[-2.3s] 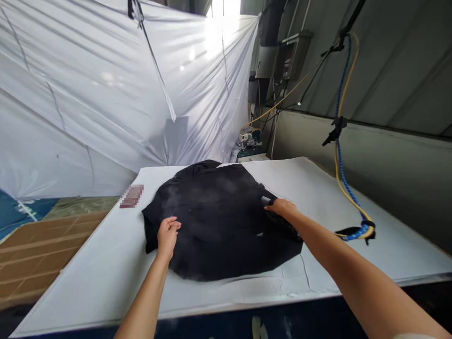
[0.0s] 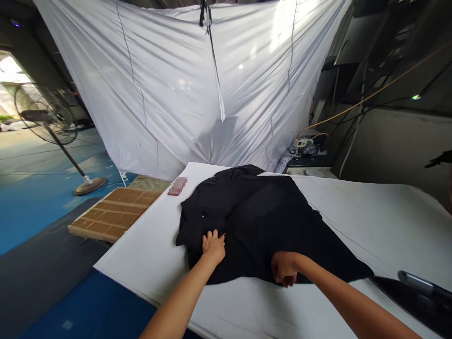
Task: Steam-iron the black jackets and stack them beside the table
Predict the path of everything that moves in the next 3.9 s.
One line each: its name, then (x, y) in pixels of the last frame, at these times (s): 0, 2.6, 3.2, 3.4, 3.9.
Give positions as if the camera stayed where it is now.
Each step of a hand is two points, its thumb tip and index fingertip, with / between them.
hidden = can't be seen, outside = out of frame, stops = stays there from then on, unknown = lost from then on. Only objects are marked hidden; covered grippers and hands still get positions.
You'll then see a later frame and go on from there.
black jacket: (258, 226) (252, 234) (240, 229) (238, 227) (246, 227)
left hand: (225, 240)/(228, 232) (237, 198)/(236, 189) (239, 201)/(236, 194) (245, 182)/(245, 179) (260, 192)/(259, 184)
right hand: (273, 266)/(272, 266) (261, 224)/(262, 217) (252, 235)/(258, 225) (275, 251)/(299, 246) (285, 253)/(305, 250)

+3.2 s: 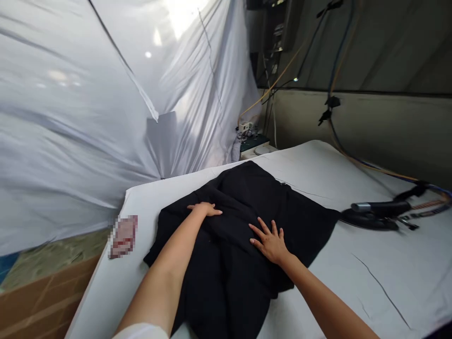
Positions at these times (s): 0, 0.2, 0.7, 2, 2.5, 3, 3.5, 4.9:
left hand: (220, 209)/(212, 202) (218, 184)/(214, 180) (234, 187)/(229, 179) unknown
right hand: (253, 239)/(252, 224) (279, 242)/(294, 224) (287, 238)/(297, 224) unknown

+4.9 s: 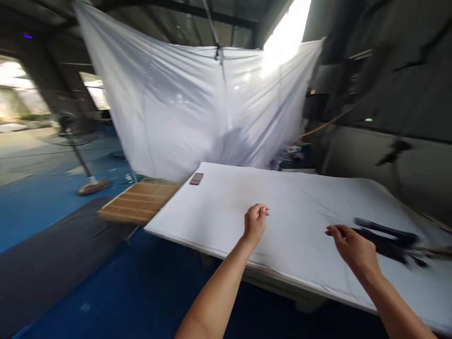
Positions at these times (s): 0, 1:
left hand: (264, 207)/(269, 210) outside
right hand: (330, 227)/(328, 231) (64, 277)/(68, 283)

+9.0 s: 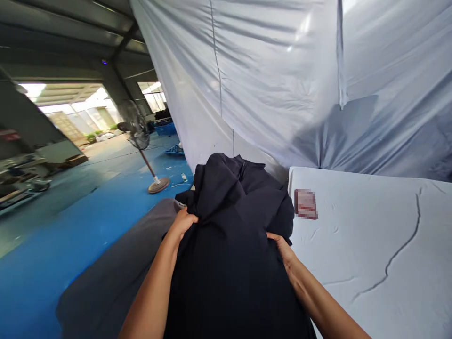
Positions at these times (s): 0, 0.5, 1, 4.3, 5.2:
bundle of black jackets: (233, 250) (236, 230) (233, 224) (262, 234) (262, 234)
black jacket: hidden hidden hidden (263, 213) outside
left hand: (195, 221)/(198, 212) (214, 211)/(215, 206) unknown

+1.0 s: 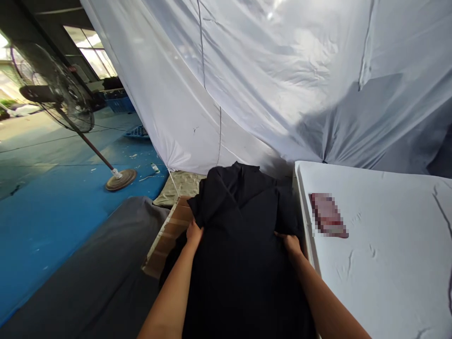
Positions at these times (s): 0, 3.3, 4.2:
bundle of black jackets: (237, 250) (287, 275) (287, 275)
black jacket: hidden (373, 333) outside
right hand: (275, 233)/(276, 232) outside/(433, 315) unknown

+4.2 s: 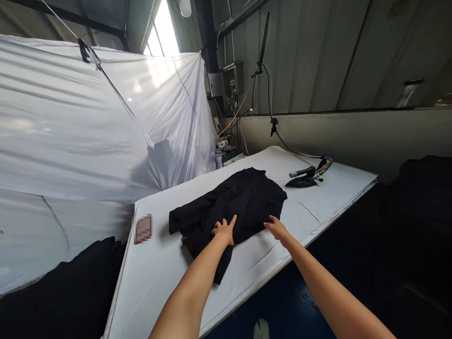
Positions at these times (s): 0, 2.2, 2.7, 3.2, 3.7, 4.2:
black jacket: (233, 209) (236, 198) (233, 186) (237, 181) (236, 183) (233, 177)
left hand: (234, 247)/(235, 216) (202, 220)/(194, 204) (196, 199)/(196, 196) (209, 205)/(208, 196) (213, 203)/(215, 199) (208, 199)/(210, 191)
right hand: (265, 222)/(267, 215) (261, 181)/(252, 174) (256, 169)/(250, 166) (266, 175)/(259, 166) (262, 182)/(253, 181) (258, 177)/(250, 178)

